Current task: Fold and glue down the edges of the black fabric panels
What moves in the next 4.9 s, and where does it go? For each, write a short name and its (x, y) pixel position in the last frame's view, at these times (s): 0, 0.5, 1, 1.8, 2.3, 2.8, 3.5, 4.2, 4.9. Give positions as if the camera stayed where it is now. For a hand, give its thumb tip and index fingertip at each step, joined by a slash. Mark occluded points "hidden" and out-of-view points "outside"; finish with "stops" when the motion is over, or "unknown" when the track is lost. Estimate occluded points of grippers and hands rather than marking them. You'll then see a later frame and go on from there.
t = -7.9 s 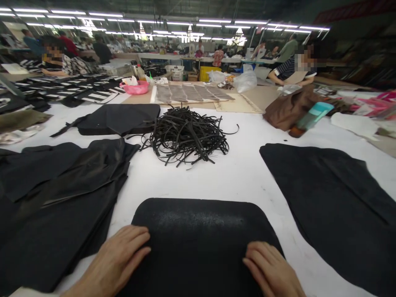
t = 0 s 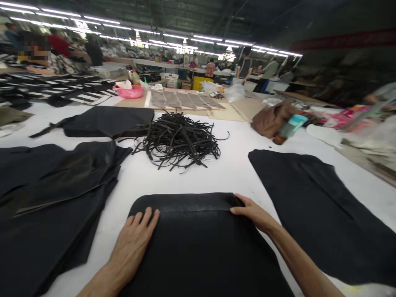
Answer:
thin black strip: hidden hidden hidden hidden hidden (209, 174) (230, 234) (212, 231) (213, 252)
thin black strip: hidden hidden hidden hidden hidden (226, 177) (252, 290) hidden hidden
right hand: (234, 209)/(226, 200) (249, 206)/(242, 203) (234, 207)/(240, 210) (216, 184)/(209, 183) (187, 176)/(185, 179) (246, 172)/(240, 174) (225, 222)/(223, 230) (230, 231)/(230, 237) (229, 241)/(230, 253)

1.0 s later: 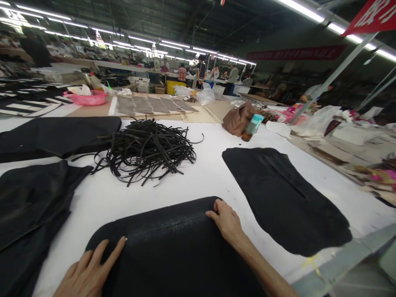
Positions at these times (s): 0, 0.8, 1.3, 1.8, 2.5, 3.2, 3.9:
black fabric panel with slit: (176, 257) (174, 273) stops
thin black strip: hidden hidden hidden (178, 185) (200, 250) (184, 250) (187, 275)
thin black strip: hidden hidden hidden (195, 186) outside hidden hidden
right hand: (211, 211)/(216, 213) (191, 191)/(185, 192) (159, 188)/(157, 192) (213, 177)/(208, 180) (194, 238)/(194, 248) (202, 244)/(204, 250) (204, 255)/(206, 267)

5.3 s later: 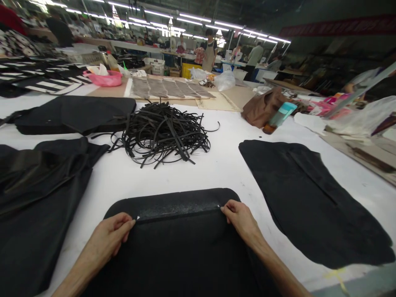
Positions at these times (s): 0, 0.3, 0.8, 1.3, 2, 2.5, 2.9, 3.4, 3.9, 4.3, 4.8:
thin black strip: hidden hidden hidden hidden hidden hidden hidden hidden (289, 294) (289, 294) (186, 255)
left hand: (140, 218)/(132, 231) (139, 217)/(131, 229) (132, 221)/(131, 228) (133, 221)/(130, 228) (132, 235)/(148, 225) (128, 246)/(152, 223) (132, 245)/(159, 220) (130, 242)/(150, 220) (166, 237)/(184, 218) (159, 237)/(179, 219) (189, 248)/(195, 262)
right hand: (224, 207)/(226, 216) (223, 207)/(226, 215) (223, 208)/(228, 218) (223, 207)/(228, 217) (226, 208)/(228, 216) (226, 207)/(227, 215) (226, 207)/(230, 213) (230, 215)/(220, 206) (222, 229)/(208, 212) (232, 231)/(217, 212) (192, 272)/(201, 216)

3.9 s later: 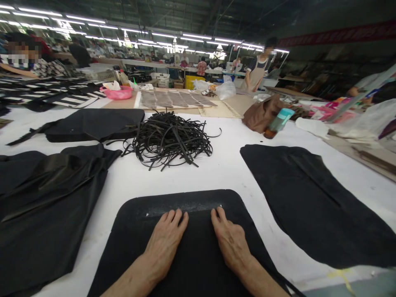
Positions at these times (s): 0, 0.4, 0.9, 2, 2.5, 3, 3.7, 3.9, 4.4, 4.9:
thin black strip: (285, 282) (285, 282) (190, 250) (189, 234) (193, 207) stops
left hand: (172, 231)/(189, 215) (166, 231)/(183, 216) (192, 232)/(198, 246) (160, 227)/(156, 240) (147, 205)/(144, 213) (142, 209)/(142, 213) (142, 211)/(144, 214) (142, 210)/(143, 213) (141, 211)/(143, 213) (145, 215)/(155, 213)
right hand: (224, 226)/(211, 211) (233, 228)/(219, 211) (196, 259)/(203, 209) (213, 232)/(220, 247) (226, 202)/(228, 211) (224, 202)/(227, 209) (223, 200)/(228, 210) (223, 200)/(227, 209) stops

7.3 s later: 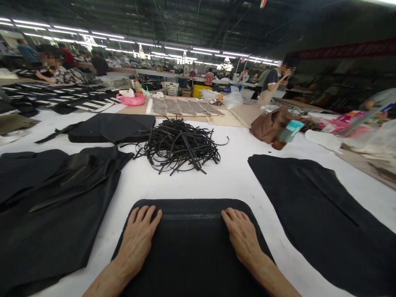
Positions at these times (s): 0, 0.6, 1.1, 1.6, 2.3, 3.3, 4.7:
black fabric panel with slit: (192, 252) (192, 252) (192, 252) (195, 255) (196, 254) (195, 263) (189, 262)
left hand: (143, 226)/(161, 212) (180, 226)/(193, 211) (176, 223)/(189, 212) (140, 221)/(154, 211) (209, 288)/(212, 250) (210, 233)/(218, 219) (158, 229)/(166, 231)
right hand: (233, 221)/(222, 215) (211, 222)/(201, 211) (228, 223)/(217, 211) (245, 218)/(237, 219) (199, 215)/(202, 215) (209, 201)/(212, 202) (229, 227)/(224, 234)

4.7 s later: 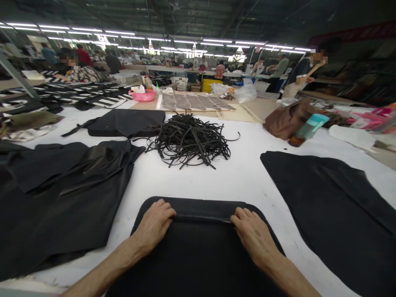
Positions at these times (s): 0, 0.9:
right hand: (239, 223)/(234, 229) (192, 219)/(189, 222)

